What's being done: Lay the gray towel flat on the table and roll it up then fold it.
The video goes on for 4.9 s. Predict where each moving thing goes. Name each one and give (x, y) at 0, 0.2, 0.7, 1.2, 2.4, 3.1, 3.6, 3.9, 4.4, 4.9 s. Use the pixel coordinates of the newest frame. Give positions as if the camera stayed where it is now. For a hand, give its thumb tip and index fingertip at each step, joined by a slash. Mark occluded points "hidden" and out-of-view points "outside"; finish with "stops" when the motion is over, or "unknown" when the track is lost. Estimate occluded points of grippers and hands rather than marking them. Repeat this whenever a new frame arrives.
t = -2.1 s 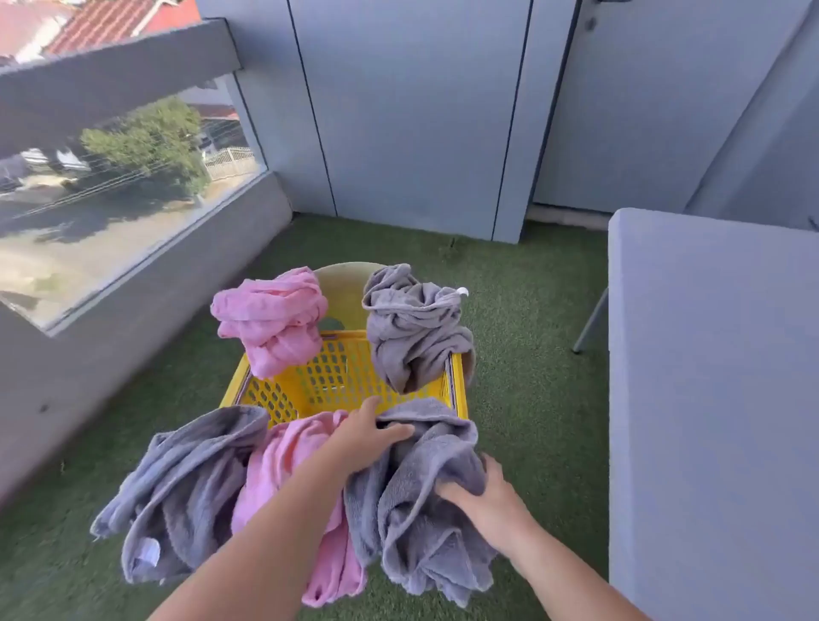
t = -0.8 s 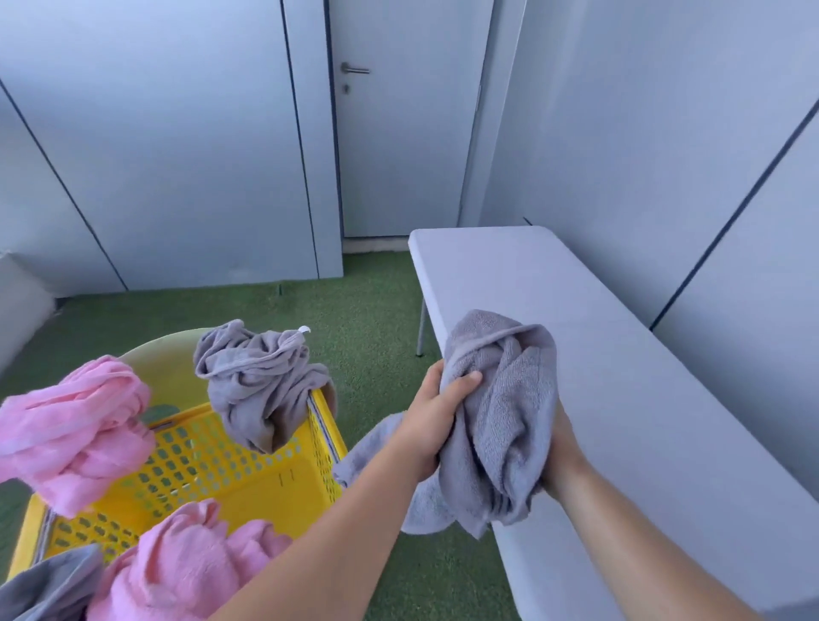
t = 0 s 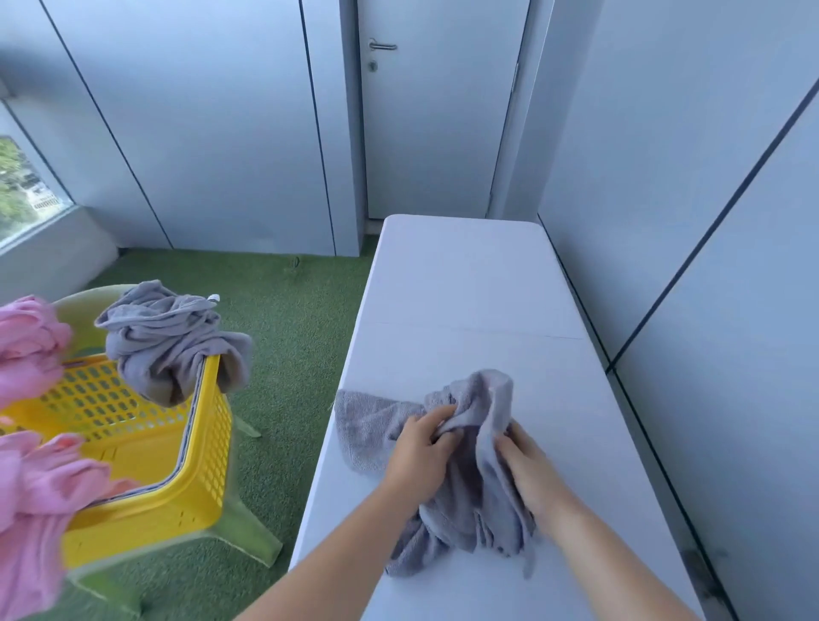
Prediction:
gray towel: (458, 471) (458, 474) (479, 483) (495, 459) (504, 403) (484, 162) (469, 302) (487, 354) (500, 440) (483, 451)
left hand: (463, 430)/(468, 410) (440, 423)/(461, 400) (466, 464)/(491, 401) (354, 427)/(320, 424) (451, 350)/(453, 345) (305, 161)/(311, 170) (307, 381)/(321, 367) (304, 442)/(298, 436) outside outside
right hand: (488, 433)/(477, 430) (523, 403)/(496, 427) (533, 450)/(533, 457) (617, 436)/(644, 430) (534, 386)/(532, 388) (675, 186)/(650, 184) (702, 398)/(668, 367) (778, 492)/(762, 479) outside outside

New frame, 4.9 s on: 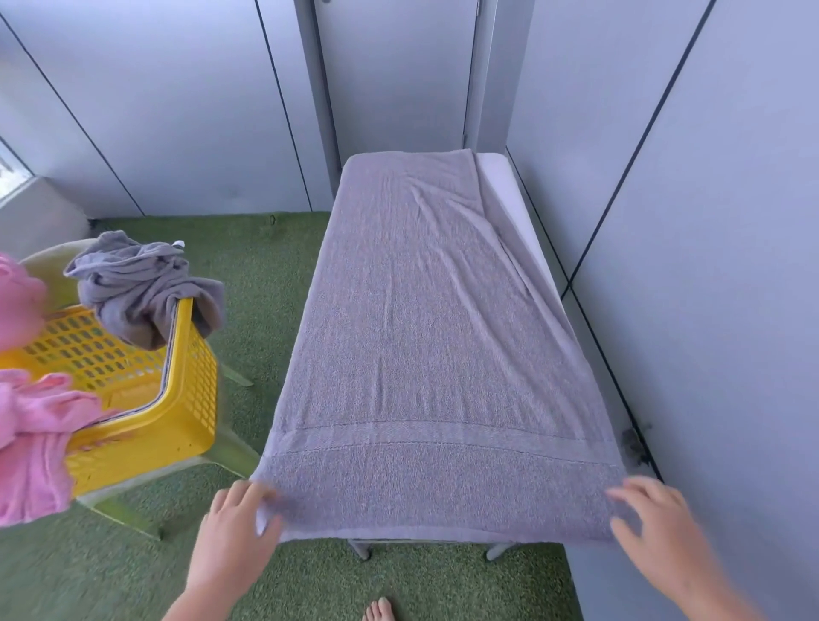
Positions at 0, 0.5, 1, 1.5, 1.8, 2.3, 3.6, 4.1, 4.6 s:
gray towel: (429, 348) (424, 341) (429, 312) (433, 290) (432, 273) (432, 265) (440, 266) (435, 255) (435, 273)
left hand: (274, 525)/(276, 505) (352, 465)/(348, 427) (432, 369)/(424, 340) (362, 330)/(351, 321) (412, 299)/(404, 284) (377, 290)/(367, 280) (385, 250)/(380, 233) (422, 275)/(426, 257) (428, 341)/(427, 317)
right hand: (616, 534)/(606, 506) (480, 466)/(488, 424) (462, 365)/(473, 331) (531, 322)/(541, 306) (505, 279)/(508, 265) (536, 259)/(550, 256) (512, 236)/(524, 227) (466, 268)/(467, 254) (446, 336)/(445, 316)

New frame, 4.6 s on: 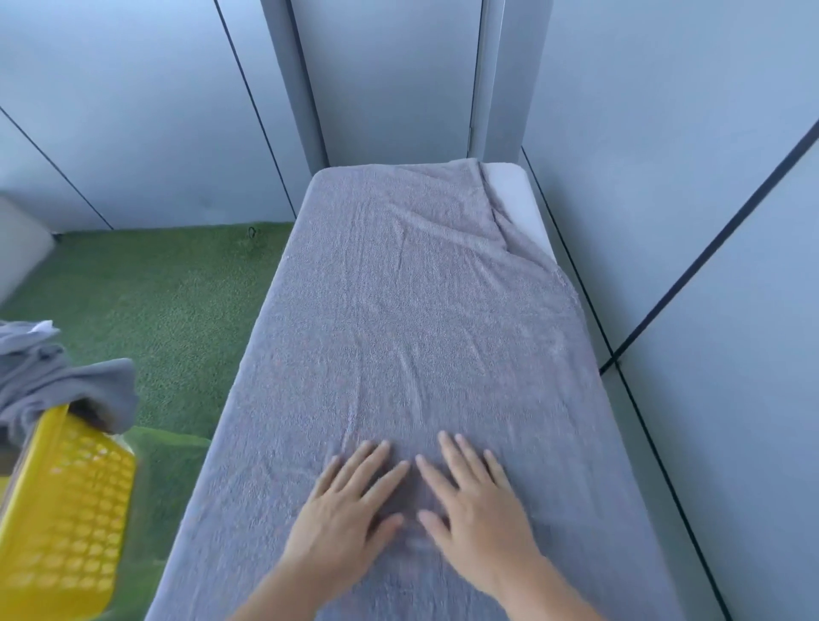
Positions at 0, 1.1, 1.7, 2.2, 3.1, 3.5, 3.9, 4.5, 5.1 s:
gray towel: (412, 384) (384, 590) (405, 602) (400, 587) (401, 570) (400, 531) (404, 509) (397, 491) (386, 483)
left hand: (397, 515)/(398, 462) outside outside outside outside outside outside outside outside
right hand: (427, 509)/(428, 459) outside outside outside outside outside outside outside outside

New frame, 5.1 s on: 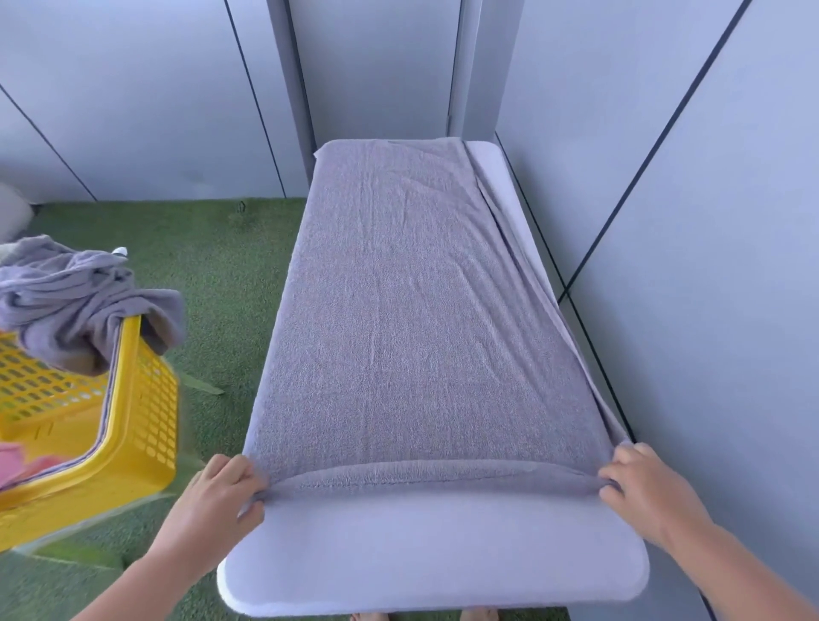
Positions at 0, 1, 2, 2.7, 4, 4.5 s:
gray towel: (417, 333) (430, 333) (422, 320) (424, 319) (424, 311) (425, 312)
left hand: (256, 507)/(260, 503) (256, 497)/(265, 498) (256, 480)/(268, 466) (268, 475)/(266, 475) (272, 476)/(278, 450) (267, 454)/(273, 442)
right hand: (609, 484)/(615, 497) (610, 472)/(605, 473) (599, 444)/(583, 439) (595, 440)/(598, 460) (601, 446)/(587, 434) (604, 437)/(584, 423)

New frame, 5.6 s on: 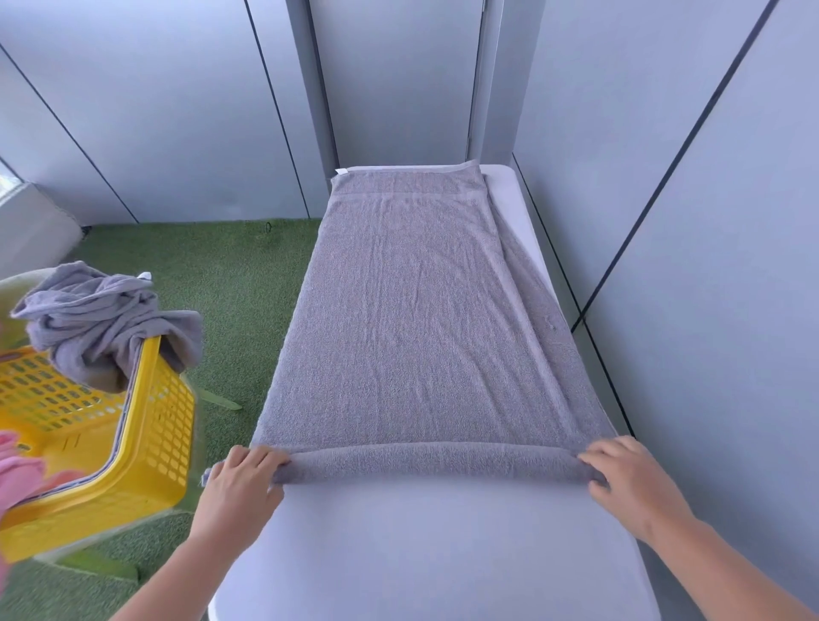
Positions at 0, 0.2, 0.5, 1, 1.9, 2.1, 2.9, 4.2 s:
left hand: (276, 498)/(283, 477) (276, 486)/(279, 492) (263, 478)/(280, 466) (276, 490)/(280, 486) (273, 489)/(271, 498) (269, 478)/(281, 468) (281, 475)/(288, 463) (281, 473)/(283, 469)
right hand: (600, 494)/(584, 470) (591, 473)/(592, 485) (607, 467)/(582, 454) (594, 472)/(594, 476) (590, 466)/(603, 485) (598, 466)/(581, 458) (588, 454)/(579, 458) (580, 458)/(577, 459)

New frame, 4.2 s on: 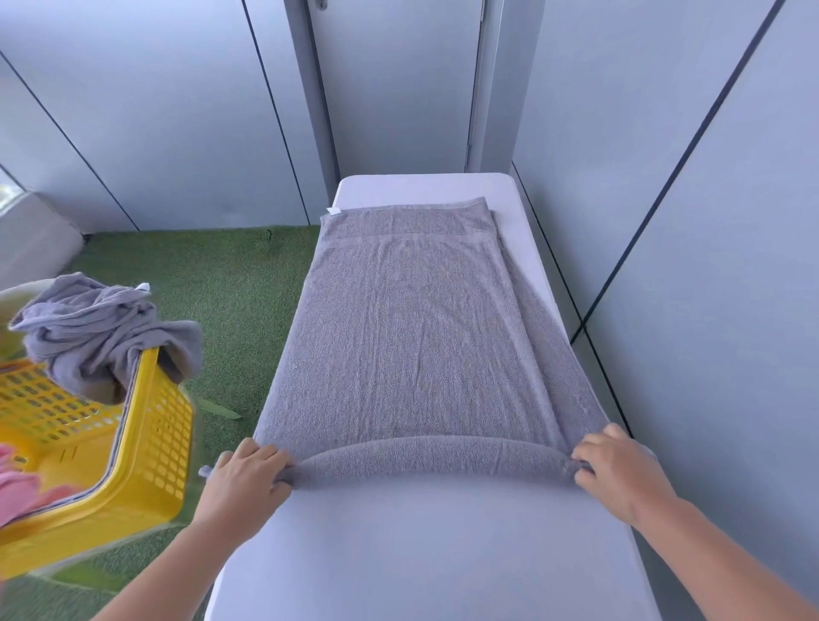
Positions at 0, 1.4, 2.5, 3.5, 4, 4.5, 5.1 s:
gray towel: (425, 356) (425, 355) (421, 361) (419, 373) (418, 414) (422, 412) (428, 375)
left hand: (278, 490)/(281, 485) (285, 486)/(294, 453) (282, 485)/(287, 464) (282, 489)/(286, 473) (272, 551)/(281, 523) (403, 431)/(394, 401) (481, 368)/(477, 340)
right hand: (583, 473)/(579, 474) (586, 475)/(567, 441) (574, 465)/(571, 462) (573, 469)/(567, 466) (595, 532)/(592, 530) (445, 439)/(452, 394) (569, 416)/(563, 392)

